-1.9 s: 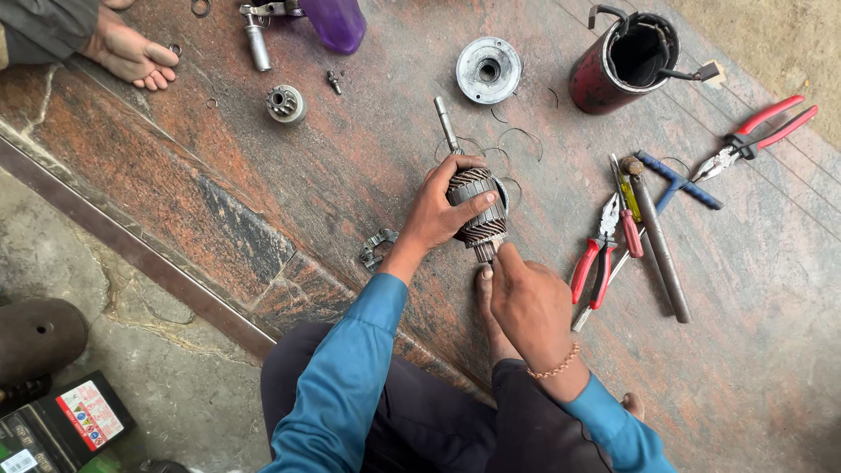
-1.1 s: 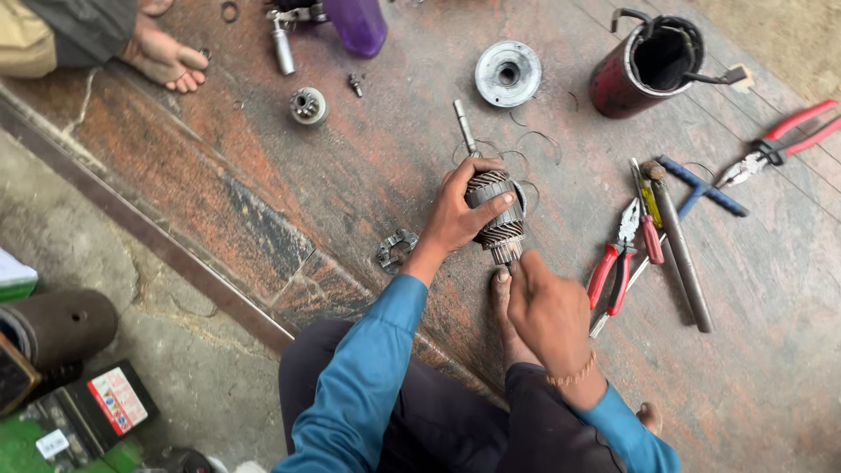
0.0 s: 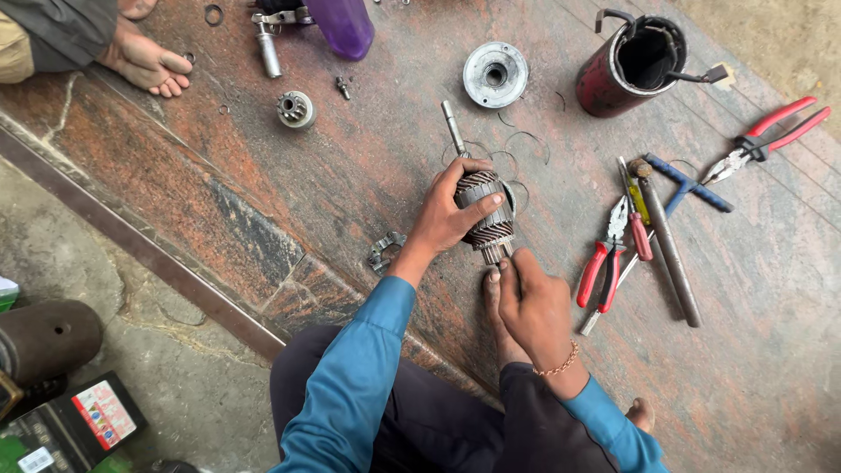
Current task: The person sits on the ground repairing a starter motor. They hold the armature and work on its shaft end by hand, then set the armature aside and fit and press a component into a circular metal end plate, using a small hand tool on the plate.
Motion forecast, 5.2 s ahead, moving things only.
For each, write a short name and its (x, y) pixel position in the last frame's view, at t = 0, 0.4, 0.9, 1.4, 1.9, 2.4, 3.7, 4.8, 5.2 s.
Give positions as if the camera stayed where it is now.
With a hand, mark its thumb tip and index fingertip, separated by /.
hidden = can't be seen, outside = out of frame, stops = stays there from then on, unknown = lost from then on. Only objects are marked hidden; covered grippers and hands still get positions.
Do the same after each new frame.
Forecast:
starter motor armature with shaft: (484, 208) (484, 205) (489, 206) (489, 206) (494, 205) (506, 210) (525, 205) (488, 200) (492, 196)
small flat metal blade: (506, 254) (512, 256) (520, 258) (517, 246) (525, 256) (537, 260) hidden (523, 248) (529, 244)
left hand: (500, 202)/(486, 169) (500, 198)/(487, 166) (504, 199)/(492, 166) (504, 198)/(491, 167) (510, 196)/(497, 166) (525, 202)/(509, 168) (544, 194)/(528, 163) (495, 179)/(488, 165) (494, 177)/(490, 153)
right hand: (502, 267)/(513, 275) (514, 277)/(522, 286) (521, 266)/(531, 275) (519, 259)/(532, 268) (523, 260)/(536, 267) (535, 267)/(547, 273) (558, 259)/(557, 263) (530, 256)/(519, 274) (538, 252)/(528, 270)

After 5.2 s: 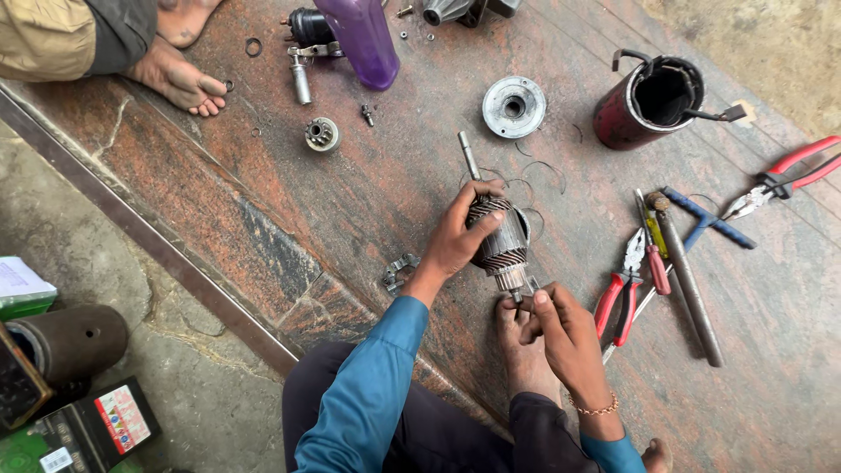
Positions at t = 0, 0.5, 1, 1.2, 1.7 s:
small flat metal blade: (534, 285) (534, 294) (531, 286) (520, 295) (508, 287)
left hand: (499, 217)/(497, 193) (518, 227)/(510, 185) (513, 229)/(514, 204) (511, 229)/(512, 204) (502, 225)/(502, 203)
right hand: (542, 294)/(532, 311) (541, 301)/(531, 318) (539, 295)/(527, 313) (522, 302)/(520, 318) (503, 297)/(515, 305)

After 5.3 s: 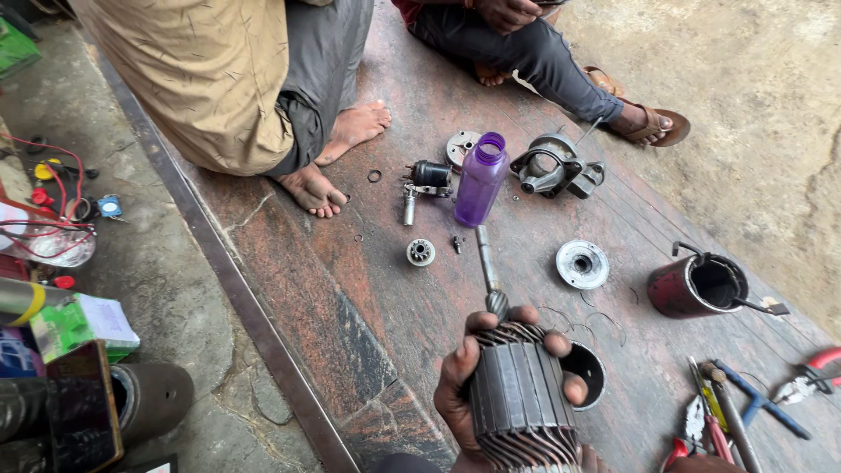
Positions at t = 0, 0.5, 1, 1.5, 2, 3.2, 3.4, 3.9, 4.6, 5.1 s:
starter motor armature with shaft: (518, 390) (502, 350) (554, 357) (569, 377) (559, 356) (604, 378) (574, 364) (508, 307) (555, 328) (518, 312)
small flat metal blade: hidden hidden hidden hidden hidden hidden (582, 402) (590, 407) (628, 425) (601, 358)
left hand: (465, 341)/(489, 318) (465, 315)/(481, 301) (539, 303)/(533, 275) (520, 307)/(535, 283) (513, 314)/(534, 310) (561, 347)/(593, 349) (527, 344)/(573, 347) (516, 302)/(499, 280) (555, 313)/(553, 295) (509, 294)/(506, 278)

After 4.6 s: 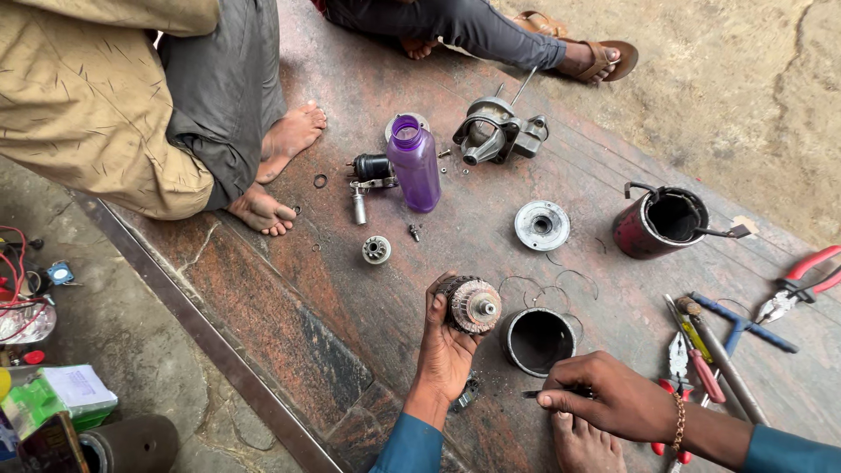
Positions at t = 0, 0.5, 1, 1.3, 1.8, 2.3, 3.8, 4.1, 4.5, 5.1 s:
starter motor armature with shaft: (469, 304) (421, 294) (409, 300) (427, 306) (437, 318) (445, 327) (475, 239) stops
small flat metal blade: (534, 394) (510, 327) (566, 292) (578, 309) (587, 328) (595, 337) (606, 425) (600, 420) (589, 410) (598, 405)
ring-shaped metal brush holder plate: (465, 392) (465, 392) (465, 392) (465, 392) (465, 392) (465, 392) outside outside (520, 373) (505, 357)
left hand: (435, 296)/(449, 274) (391, 285)/(402, 265) (425, 287)/(395, 274) (445, 299)/(412, 279) (454, 313)/(422, 291) (459, 318)/(429, 298) outside outside (501, 342)/(554, 349) (496, 332)/(525, 328)
right hand: (543, 402)/(551, 399) (522, 334)/(523, 351) (571, 295)/(563, 314) (581, 318)/(583, 333) (595, 336)/(601, 327) (605, 353)/(609, 343) (608, 445)/(605, 438) (600, 438)/(597, 432) (589, 424)/(586, 422) (603, 422)/(597, 415)

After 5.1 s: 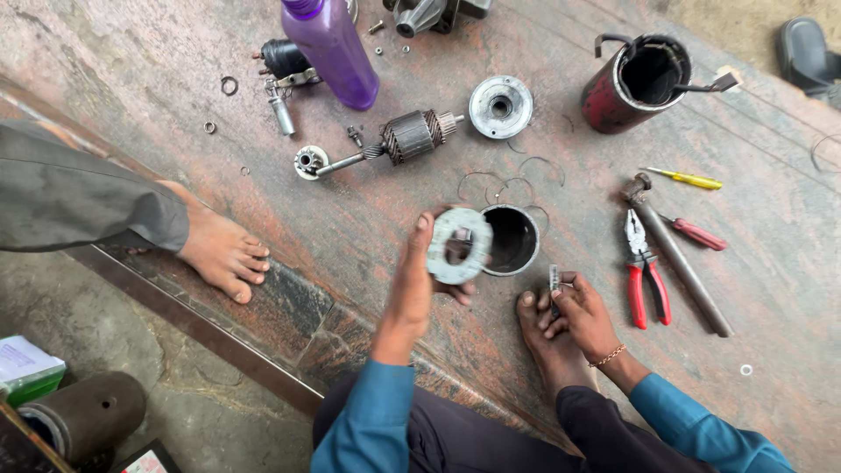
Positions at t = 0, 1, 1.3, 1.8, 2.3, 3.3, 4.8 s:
small flat metal blade: (555, 279) hidden hidden hidden (542, 277) (528, 254) (520, 245)
ring-shaped metal brush holder plate: (457, 246) (398, 232) stops
round silver end plate: (501, 106) (539, 123) (603, 201) (510, 253) (514, 246) (533, 265) (533, 263)
dark hollow cylindrical motor housing: (507, 240) (507, 240) (508, 237) (503, 140) stops
left hand: (424, 218)/(463, 210) (449, 263)/(410, 214) (526, 276)/(469, 216) (483, 246)/(477, 222) (472, 249)/(477, 218) (494, 252)/(510, 228) (484, 246)/(500, 229)
right hand: (560, 293)/(554, 287) (567, 139)/(575, 131) (630, 228)/(640, 220) (537, 268)/(545, 259) (527, 282)/(537, 253) (534, 253)/(534, 246) (508, 248)/(513, 242)

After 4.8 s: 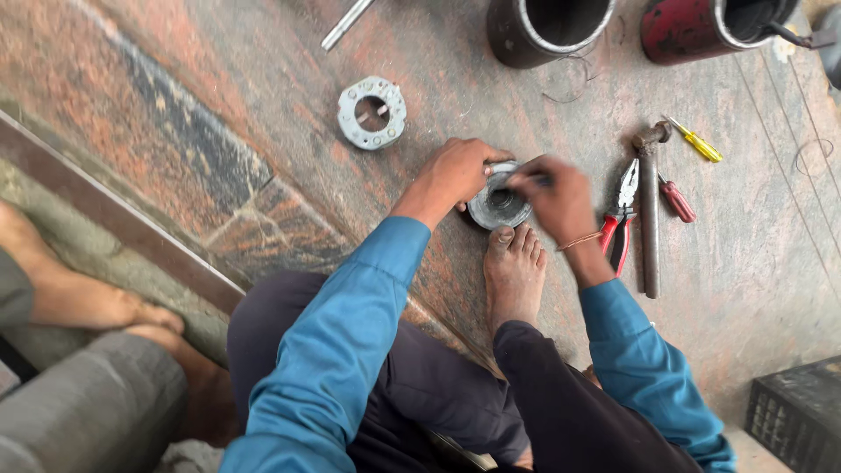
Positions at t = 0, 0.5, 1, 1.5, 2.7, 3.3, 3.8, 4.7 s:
small flat metal blade: (528, 180) (517, 185) (524, 188) (521, 188) (506, 182) hidden hidden hidden
right hand: (513, 180)/(520, 175) (506, 184)/(515, 178) (511, 187)/(523, 184) (509, 191)/(522, 189) (504, 190)/(517, 196) (499, 193)/(514, 195) (494, 193)/(510, 193) (494, 207)/(509, 199)

